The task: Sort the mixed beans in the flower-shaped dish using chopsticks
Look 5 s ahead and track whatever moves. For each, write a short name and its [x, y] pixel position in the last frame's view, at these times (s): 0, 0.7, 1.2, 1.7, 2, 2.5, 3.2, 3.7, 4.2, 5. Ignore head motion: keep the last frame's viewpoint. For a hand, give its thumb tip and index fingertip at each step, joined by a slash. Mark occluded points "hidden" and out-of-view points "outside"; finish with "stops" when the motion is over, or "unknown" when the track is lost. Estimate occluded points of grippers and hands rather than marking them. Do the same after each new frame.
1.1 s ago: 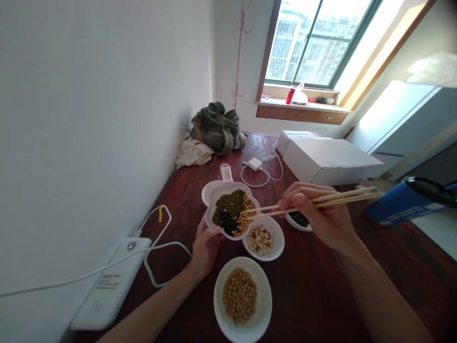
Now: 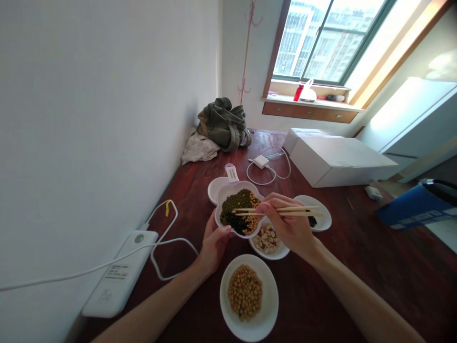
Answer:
flower-shaped dish of mixed beans: [241, 210] [241, 212] [241, 212] [241, 213] [242, 213] [242, 213] [242, 213] [242, 214] [242, 214] [247, 222]
pair of wooden chopsticks: [277, 212] [281, 215] [292, 220] [281, 221] [283, 227] [287, 227] [288, 234] [290, 246] [292, 235] [264, 228]
left hand: [231, 226]/[230, 205] [233, 228]/[230, 207] [232, 227]/[230, 207] [233, 228]/[231, 206] [232, 227]/[231, 205] [232, 227]/[231, 205] [232, 227]/[232, 207] [232, 229]/[232, 208] [233, 229]/[233, 207] [240, 237]/[241, 216]
right hand: [261, 204]/[257, 218] [260, 209]/[257, 223] [267, 211]/[263, 225] [258, 215]/[258, 230] [258, 220]/[259, 233] [260, 220]/[260, 232] [254, 228]/[263, 239] [256, 234]/[263, 247] [261, 229]/[266, 239] [247, 229]/[246, 232]

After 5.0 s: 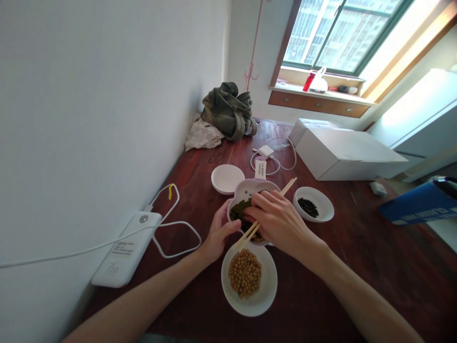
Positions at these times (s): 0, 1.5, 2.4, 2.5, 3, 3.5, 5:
flower-shaped dish of mixed beans: [250, 208] [249, 203] [236, 189] [236, 187] [232, 189] [219, 188] [206, 174]
pair of wooden chopsticks: [266, 214] [289, 202] [286, 227] [283, 224] [277, 233] [274, 233] [261, 193]
white bowl of soybeans: [249, 278] [249, 278] [249, 278] [249, 278] [249, 278] [256, 273] [293, 238]
left hand: [242, 221]/[244, 202] [237, 214]/[239, 196] [222, 201]/[221, 195] [225, 202]/[223, 194] [214, 189]/[224, 183] [195, 185]/[207, 178] [193, 184]/[197, 183]
right hand: [249, 214]/[248, 217] [269, 199]/[269, 201] [279, 233]/[279, 237] [277, 233]/[281, 238] [275, 237]/[277, 248] [267, 239]/[269, 243] [260, 196]/[256, 200]

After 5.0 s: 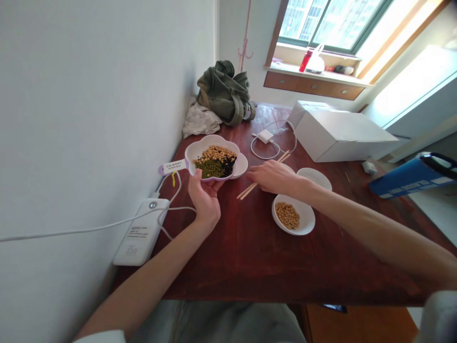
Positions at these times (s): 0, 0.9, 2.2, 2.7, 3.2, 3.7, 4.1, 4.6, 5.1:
flower-shaped dish of mixed beans: [212, 158] [218, 161] [251, 189] [249, 185] [247, 175] [265, 171] [254, 188] [258, 193] [259, 195]
pair of wooden chopsticks: [264, 175] [255, 188] [331, 215] [323, 206] [350, 156] [302, 173] [292, 181] [321, 191] [328, 189]
shallow white bowl: [237, 166] [237, 179] [265, 224] stops
left hand: [201, 168]/[202, 167] [206, 170]/[204, 167] [226, 182]/[226, 169] [226, 183]/[223, 171] [246, 191]/[235, 168] [248, 195]/[236, 166] [235, 177]/[241, 183] [240, 184]/[248, 190] [240, 188]/[247, 188]
right hand: [263, 178]/[259, 182] [254, 190]/[244, 189] [313, 214]/[301, 209] [312, 196]/[290, 212] [328, 143]/[312, 158] [284, 158]/[271, 158] [271, 169]/[262, 169] [364, 166]/[321, 198] [321, 204]/[302, 207]

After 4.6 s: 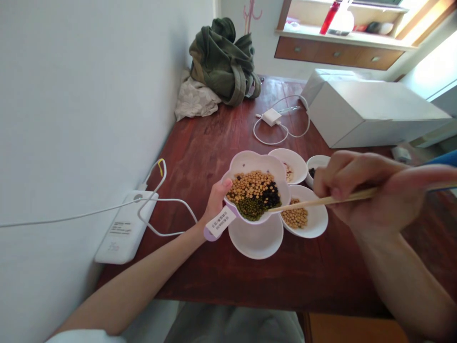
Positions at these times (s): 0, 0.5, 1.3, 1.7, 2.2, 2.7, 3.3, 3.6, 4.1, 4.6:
pair of wooden chopsticks: [343, 198] [354, 194] [336, 195] [330, 195] [339, 200] [328, 225] [333, 227] [340, 224] [349, 216] [321, 216]
left hand: [231, 178]/[244, 184] [232, 182]/[243, 181] [232, 184]/[245, 181] [232, 183]/[246, 178] [232, 181]/[245, 179] [236, 184]/[247, 183] [237, 187]/[247, 180] stops
right hand: [446, 162]/[342, 207] [342, 221]/[310, 215] [304, 224]/[298, 217] [314, 214]/[297, 213] [353, 195]/[309, 207] [318, 232]/[297, 222] [324, 235]/[302, 229] [336, 228]/[310, 225] [363, 212]/[319, 219] unknown

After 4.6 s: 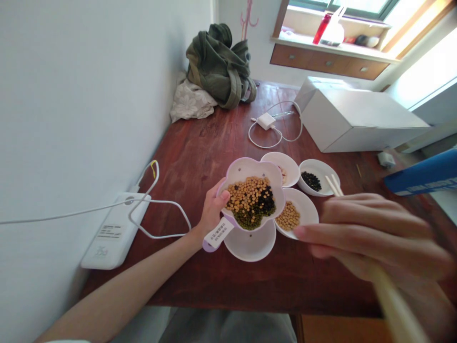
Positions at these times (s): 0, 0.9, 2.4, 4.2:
pair of wooden chopsticks: [311, 218] [280, 218] [278, 223] hidden

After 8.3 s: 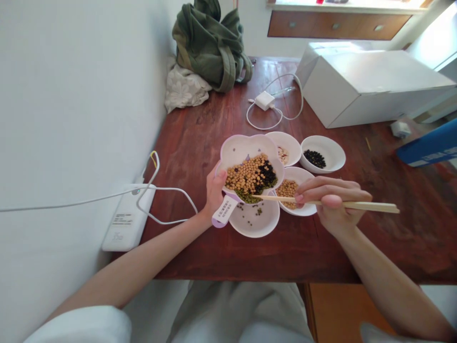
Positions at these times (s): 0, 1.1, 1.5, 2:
pair of wooden chopsticks: [326, 203] [321, 194] [323, 190] [326, 190]
right hand: [323, 202]/[299, 204] [332, 187]/[303, 195] [337, 177]/[306, 192] [340, 179]/[306, 191]

